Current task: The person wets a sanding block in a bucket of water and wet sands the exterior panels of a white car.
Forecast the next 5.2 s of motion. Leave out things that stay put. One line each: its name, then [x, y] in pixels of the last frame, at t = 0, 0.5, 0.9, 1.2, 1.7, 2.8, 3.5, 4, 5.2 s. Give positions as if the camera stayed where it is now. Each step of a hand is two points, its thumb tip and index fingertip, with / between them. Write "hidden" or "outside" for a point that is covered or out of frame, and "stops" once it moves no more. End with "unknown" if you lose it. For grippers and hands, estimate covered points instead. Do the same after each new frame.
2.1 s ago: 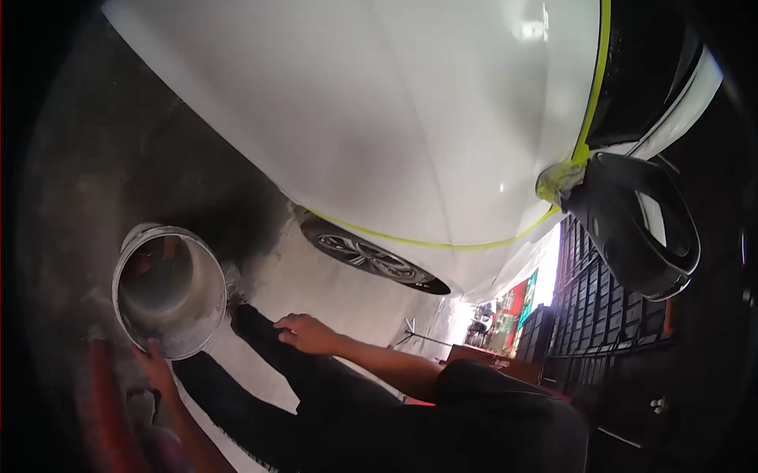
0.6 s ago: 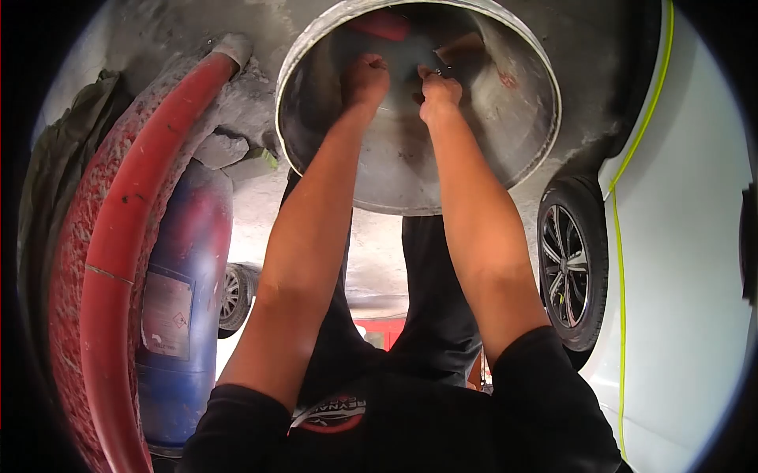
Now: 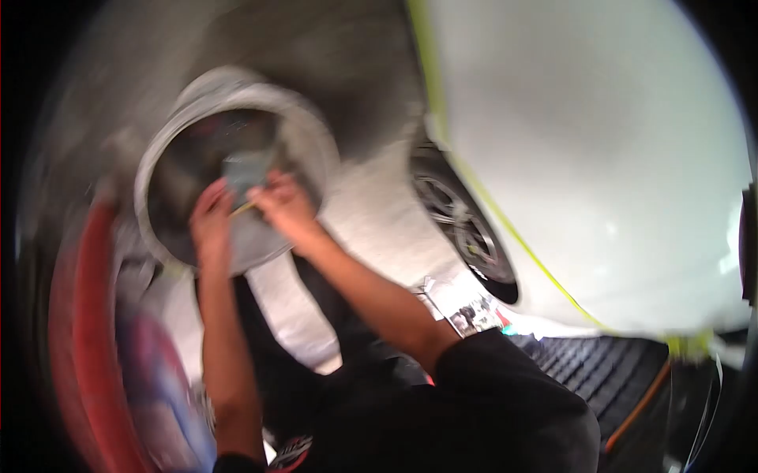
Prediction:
grey and yellow sandpaper block: [248, 177] [250, 186] [238, 186] [230, 187] [217, 187] [417, 358] [691, 378] [557, 406] [718, 307]
left hand: [228, 194]/[224, 181] [253, 207]/[242, 152] [216, 140]/[210, 132] [218, 148]/[209, 135] [222, 186]/[219, 185] [390, 365]/[435, 351] [502, 373]/[518, 341] [519, 389]/[537, 388] [406, 284]/[411, 265]
right hand: [250, 195]/[262, 182] [237, 176]/[243, 174] [244, 146]/[243, 146] [248, 173]/[248, 174] [655, 422]/[646, 414] [439, 389]/[505, 353] [689, 365]/[725, 365] [548, 433]/[568, 421] [701, 306]/[740, 320]

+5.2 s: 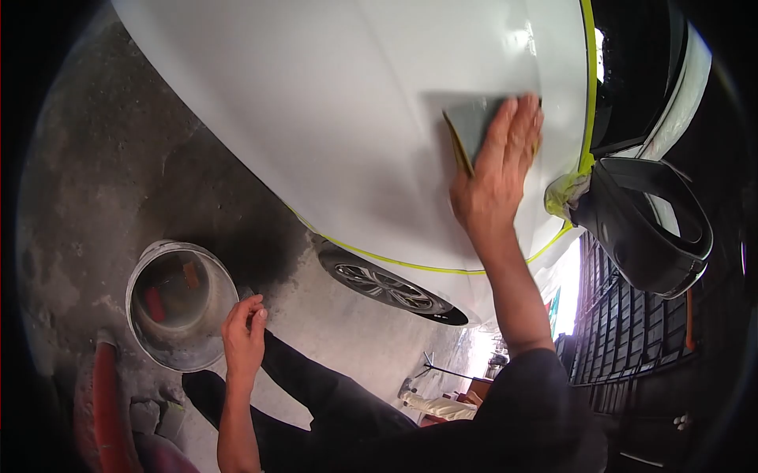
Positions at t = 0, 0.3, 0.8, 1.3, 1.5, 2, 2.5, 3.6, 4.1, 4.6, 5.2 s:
grey and yellow sandpaper block: [480, 130] [492, 144] [488, 127] [481, 83] [472, 59] [483, 84] [465, 36] [491, 146] [488, 159] [488, 141] outside
left hand: [259, 312]/[258, 300] [250, 314]/[248, 302] [239, 320]/[238, 311] [224, 323]/[224, 314] [223, 319]/[222, 310] [217, 330]/[216, 321] [213, 338]/[210, 327] [194, 346]/[193, 338] [204, 350]/[202, 342] [206, 352]/[203, 343] [198, 354]/[193, 343]
right hand: [478, 154]/[511, 97] [487, 165]/[515, 112] [480, 143]/[510, 88] [468, 99]/[502, 42] [465, 83]/[489, 16] [468, 99]/[500, 46] [447, 46]/outside [490, 157]/[512, 117] [486, 168]/[509, 122] [488, 159]/[515, 108] outside

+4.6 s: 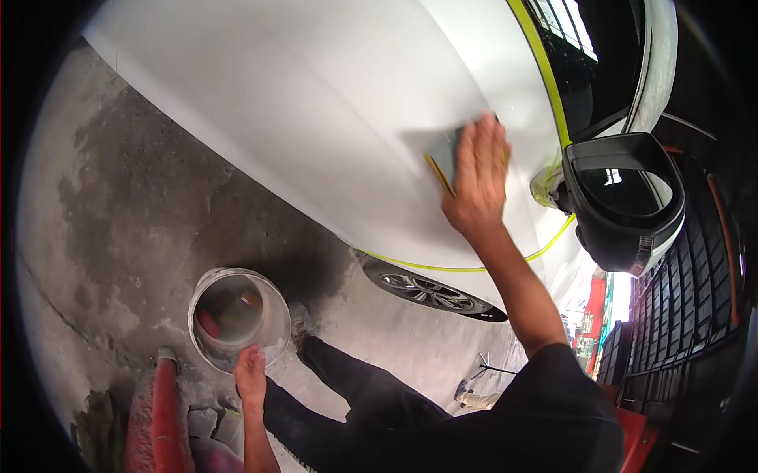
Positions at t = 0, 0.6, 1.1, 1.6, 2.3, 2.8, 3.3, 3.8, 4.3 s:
grey and yellow sandpaper block: [456, 157] [333, 8] [342, 13] [347, 12] outside [408, 274] [331, 315] [376, 372] [370, 449]
left hand: [259, 355]/[257, 349] [253, 356]/[248, 348] [235, 364]/[231, 358] [222, 372]/[218, 367] [180, 359]/[180, 351] [181, 415]/[176, 413] [102, 357]/[104, 356] outside [498, 100]/[520, 48]
right hand: [463, 171]/[471, 123] [365, 39]/outside [358, 34]/outside [365, 28]/outside [338, 5]/outside [405, 295]/[401, 280] [351, 325]/[333, 306] [389, 385]/[380, 373] [371, 452]/[367, 447]

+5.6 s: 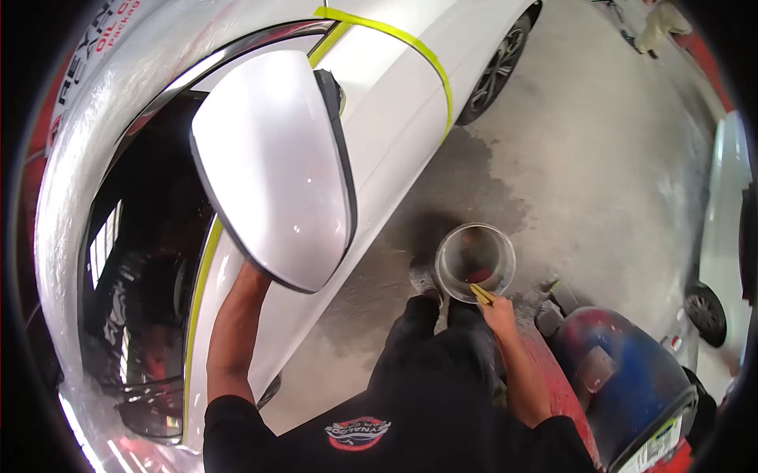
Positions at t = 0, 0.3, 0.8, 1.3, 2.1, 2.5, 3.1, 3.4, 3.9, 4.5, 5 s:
grey and yellow sandpaper block: [482, 294] [496, 283] [487, 257] [472, 260] [472, 255] [422, 165] [398, 95] [378, 97] [377, 92] [373, 79] [381, 50]
left hand: [318, 182]/[306, 148] [327, 181]/[320, 147] [330, 186]/[332, 157] [342, 210]/[324, 178] [345, 211]/[336, 181] [390, 181]/[389, 149] unknown
right hand: [480, 299]/[483, 292] [498, 289]/[498, 283] [485, 264]/[486, 260] [479, 260]/[477, 261] [482, 255]/[479, 255] [427, 159]/[419, 151] [375, 98]/[378, 104] [352, 104]/[369, 94] [349, 94]/[366, 91] [344, 80]/[368, 88] [354, 61]/[375, 71]

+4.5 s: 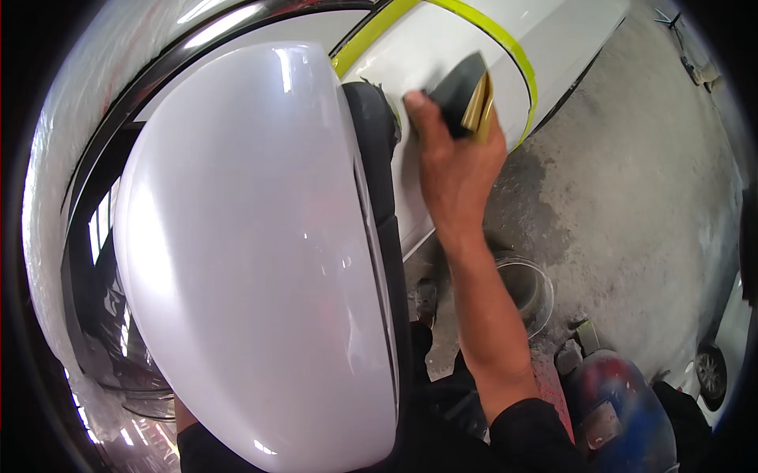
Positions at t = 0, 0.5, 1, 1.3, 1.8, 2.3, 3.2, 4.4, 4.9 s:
grey and yellow sandpaper block: [459, 98] [479, 51] [479, 76] [434, 44] [484, 12] [467, 13] [427, 44] [557, 124] [508, 273]
right hand: [411, 92]/[446, 110] [431, 60]/[460, 82] [436, 75]/[461, 92] [397, 66]/[443, 76] [432, 22]/[476, 33] [426, 23]/[469, 30] [384, 61]/[444, 58] [543, 107]/[548, 104] [509, 274]/[507, 268]

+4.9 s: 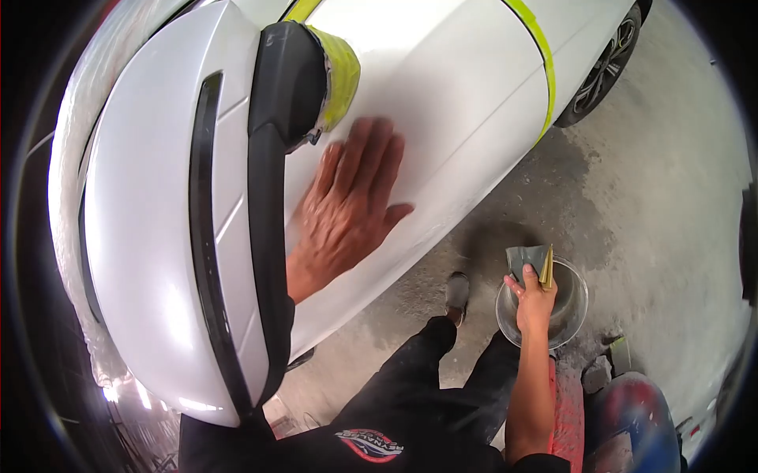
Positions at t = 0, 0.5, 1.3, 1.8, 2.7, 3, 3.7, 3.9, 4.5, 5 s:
grey and yellow sandpaper block: [529, 265] [542, 258] [545, 265] [550, 268] [544, 287] [533, 282] [367, 266] [356, 281] [371, 267] [363, 275]
left hand: [407, 208]/[393, 139] [448, 152]/[430, 75] [503, 97]/[491, 21] [495, 140]/[522, 94] [363, 288]/[371, 247] [367, 276]/[387, 241] [288, 269]/[294, 232] [291, 273]/[296, 229] [291, 275]/[291, 224] unknown
right hand: [530, 266]/[529, 260] [545, 253]/[541, 247] [550, 263]/[541, 272] [552, 269]/[544, 276] [539, 290]/[526, 290] [531, 288]/[525, 282] [348, 271]/[382, 258] [335, 284]/[371, 271] [346, 269]/[388, 257] [342, 280]/[377, 267]

